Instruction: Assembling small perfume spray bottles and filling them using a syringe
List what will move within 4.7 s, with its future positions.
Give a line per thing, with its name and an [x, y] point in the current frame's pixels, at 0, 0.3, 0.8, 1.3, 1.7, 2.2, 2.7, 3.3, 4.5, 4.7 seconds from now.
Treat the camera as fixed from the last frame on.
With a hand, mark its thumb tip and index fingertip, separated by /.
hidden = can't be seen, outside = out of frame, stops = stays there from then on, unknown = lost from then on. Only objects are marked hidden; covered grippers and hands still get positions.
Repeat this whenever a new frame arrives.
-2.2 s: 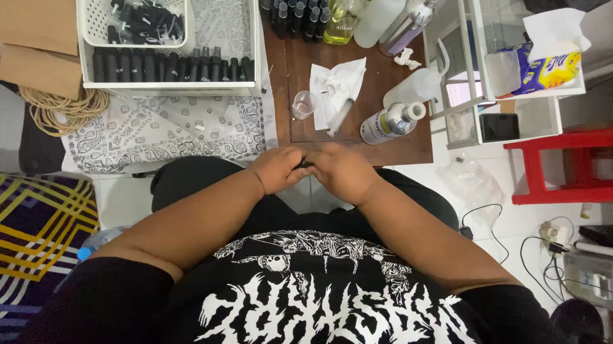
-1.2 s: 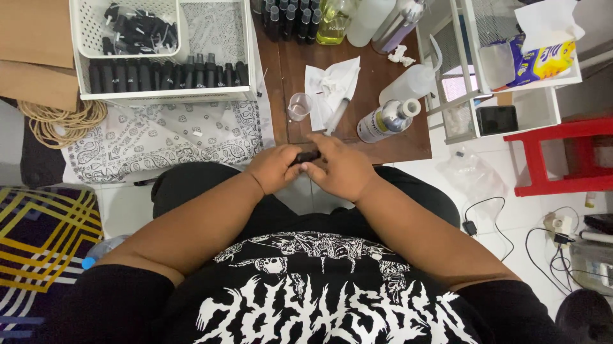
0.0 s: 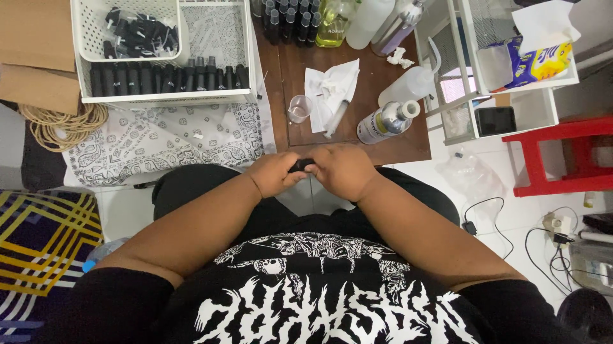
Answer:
small black spray bottle: [302, 165] [301, 153] [346, 130] [422, 49] [422, 60] [424, 58] [419, 61] [428, 59] [406, 56] [405, 56]
left hand: [307, 173]/[299, 162] [309, 161]/[304, 157] [261, 143]/[266, 138] [212, 139]/[232, 139] [212, 139]/[231, 139] [214, 137]/[233, 137] [215, 136]/[234, 137] [141, 115]/[152, 118] [130, 55]/[117, 56] [124, 51]/[111, 46]
right hand: [307, 167]/[312, 156] [302, 160]/[301, 142] [339, 110]/[346, 108] [441, 31]/[439, 21] [451, 34]/[421, 52] [454, 31]/[425, 49] [441, 35]/[422, 52] [453, 36]/[431, 51] [430, 33]/[405, 54] [427, 35]/[404, 56]

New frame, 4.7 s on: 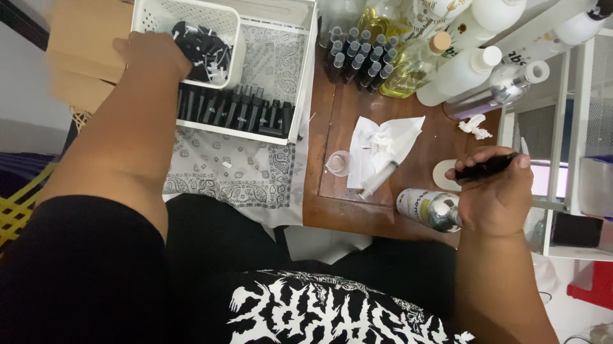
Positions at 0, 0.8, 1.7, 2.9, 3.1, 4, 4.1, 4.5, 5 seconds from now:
small black spray bottle: [485, 167] [368, 229] [363, 281] [365, 300] [361, 310] [370, 307] [371, 301] [339, 239] [363, 138]
small clear bottle cap: hidden hidden hidden [345, 288] [340, 293] [335, 291] [337, 282] [319, 222] [352, 116]
left hand: [178, 68]/[168, 58] [362, 271]/[361, 256] [367, 327]/[369, 309] [345, 293]/[344, 272] [343, 292]/[343, 278] [348, 319]/[344, 281] [339, 306]/[335, 273] [326, 239]/[329, 218] [350, 125]/[360, 117]
right hand: [524, 159]/[483, 163] [362, 234]/[356, 219] [361, 277]/[361, 284] [375, 288]/[354, 284] [372, 312]/[352, 282] [355, 303]/[374, 296] [353, 293]/[375, 287] [348, 238]/[357, 225] [361, 216]/[361, 224]

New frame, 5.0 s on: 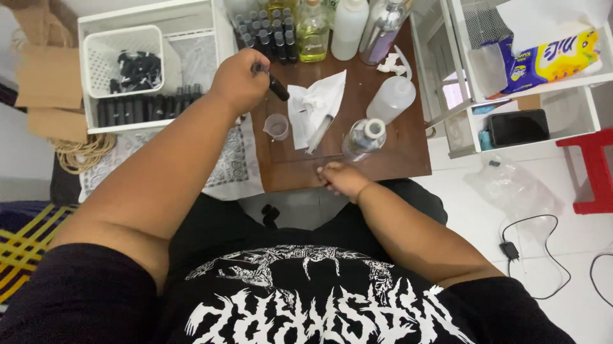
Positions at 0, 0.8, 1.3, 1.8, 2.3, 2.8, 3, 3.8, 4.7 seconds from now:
small black spray bottle: [276, 86] [291, 64] [299, 56] [301, 133] [288, 190] [319, 167] [316, 159] [324, 154] [321, 155]
white perforated basket of spray heads: [126, 62] [126, 62] [126, 62] [126, 62] [126, 62] [126, 62] [126, 62] [142, 72] [139, 62]
small clear bottle cap: [259, 69] hidden hidden [279, 124] [296, 146] [308, 160] [312, 148] [333, 145] [332, 147]
left hand: [258, 76]/[267, 69] [287, 40]/[270, 54] [280, 33]/[265, 53] [274, 132]/[273, 123] [275, 192]/[273, 190] [145, 132]/[143, 127] [119, 122]/[117, 117] [123, 83]/[115, 96] [93, 73]/[91, 74]
right hand: [318, 169]/[321, 177] [313, 165]/[317, 171] [315, 159]/[314, 167] [318, 142]/[303, 142] [292, 188]/[286, 181] [312, 176]/[316, 162] [310, 166]/[317, 154] [318, 160]/[323, 151] [314, 162]/[320, 150]

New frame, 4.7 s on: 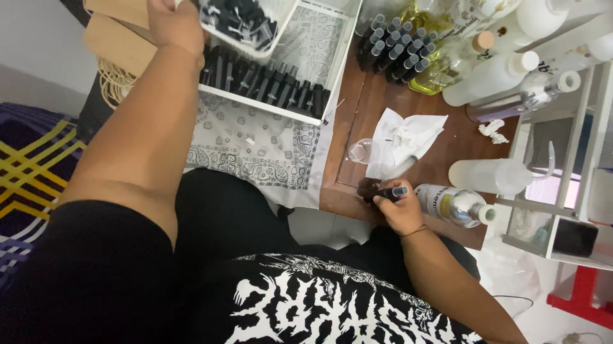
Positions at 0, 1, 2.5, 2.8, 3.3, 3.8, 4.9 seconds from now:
small black spray bottle: [385, 194] [417, 205] [396, 212] [408, 206] [393, 219] [399, 213] [395, 230]
white perforated basket of spray heads: [241, 19] [331, 99] [324, 144] [334, 138] [310, 170] [314, 169] [303, 192]
small clear bottle cap: [400, 191] [438, 190] [402, 205] [414, 199] [396, 212] [403, 202] [398, 219]
left hand: [183, 7]/[178, 6] [259, 65]/[248, 63] [331, 180]/[315, 123] [330, 209]/[328, 170] [310, 192]/[336, 170] [319, 217]/[328, 168] [300, 213]/[329, 195]
right hand: [375, 198]/[385, 188] [422, 201]/[414, 186] [374, 202]/[382, 193] [383, 197]/[393, 190] [366, 217]/[373, 206] [371, 215]/[376, 208] [367, 234]/[371, 228]

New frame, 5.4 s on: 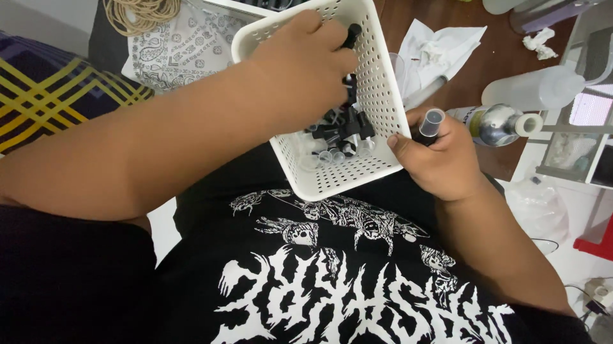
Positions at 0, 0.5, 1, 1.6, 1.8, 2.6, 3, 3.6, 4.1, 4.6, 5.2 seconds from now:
small black spray bottle: [425, 133] [423, 132] [415, 136] [408, 142] [406, 143] [401, 146] [399, 145] [397, 147] [397, 146] [399, 143] [406, 128]
white perforated basket of spray heads: [324, 98] [324, 98] [314, 110] [307, 114] [307, 116] [304, 115] [305, 118] [301, 118] [299, 117] [301, 116] [313, 100]
small clear bottle cap: [432, 120] [430, 119] [419, 123] [411, 129] [408, 130] [403, 133] [399, 133] [397, 135] [397, 136] [399, 131] [409, 114]
left hand: [308, 108]/[320, 106] [315, 99]/[329, 97] [310, 90]/[345, 86] [296, 167]/[279, 152] [295, 176]/[279, 153] [287, 177]/[283, 162] [294, 178]/[287, 158] [287, 172]/[270, 150] [262, 183]/[271, 178] [278, 175]/[273, 173] [308, 98]/[315, 102]
right hand: [392, 137]/[392, 130] [391, 137]/[394, 128] [382, 142]/[387, 135] [379, 149]/[383, 143] [377, 150]/[382, 144] [374, 151]/[378, 145] [373, 152]/[379, 146] [372, 152]/[379, 150] [373, 152]/[379, 149] [374, 149]/[381, 144] [378, 134]/[382, 130]

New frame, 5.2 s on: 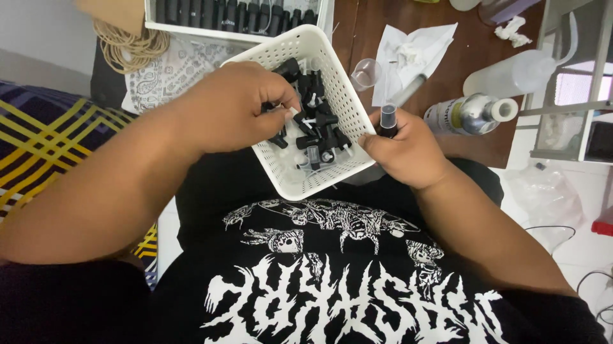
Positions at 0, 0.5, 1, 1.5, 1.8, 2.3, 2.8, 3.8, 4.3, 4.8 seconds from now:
small black spray bottle: [387, 129] [384, 133] [427, 113] [430, 141] [404, 153] [404, 148] [403, 149] [426, 126] [405, 211] [383, 266]
white perforated basket of spray heads: [299, 113] [294, 127] [271, 18] outside outside outside outside outside outside hidden
small clear bottle cap: [388, 116] [383, 120] [450, 79] [432, 133] [409, 138] [409, 131] [406, 131] [437, 93] [401, 155] [376, 238]
small white label strip: [291, 112] [262, 82] hidden hidden hidden hidden hidden [345, 76] [375, 219] [386, 295]
left hand: [287, 113]/[295, 115] [262, 82]/[265, 82] outside unknown
right hand: [362, 137]/[364, 133] [359, 142]/[362, 139] [415, 88]/[401, 96] [407, 141]/[408, 150] [392, 141]/[393, 156] [391, 135]/[392, 150] [390, 137]/[392, 151] [439, 129]/[415, 102] [432, 219]/[416, 203] [389, 306]/[384, 291]

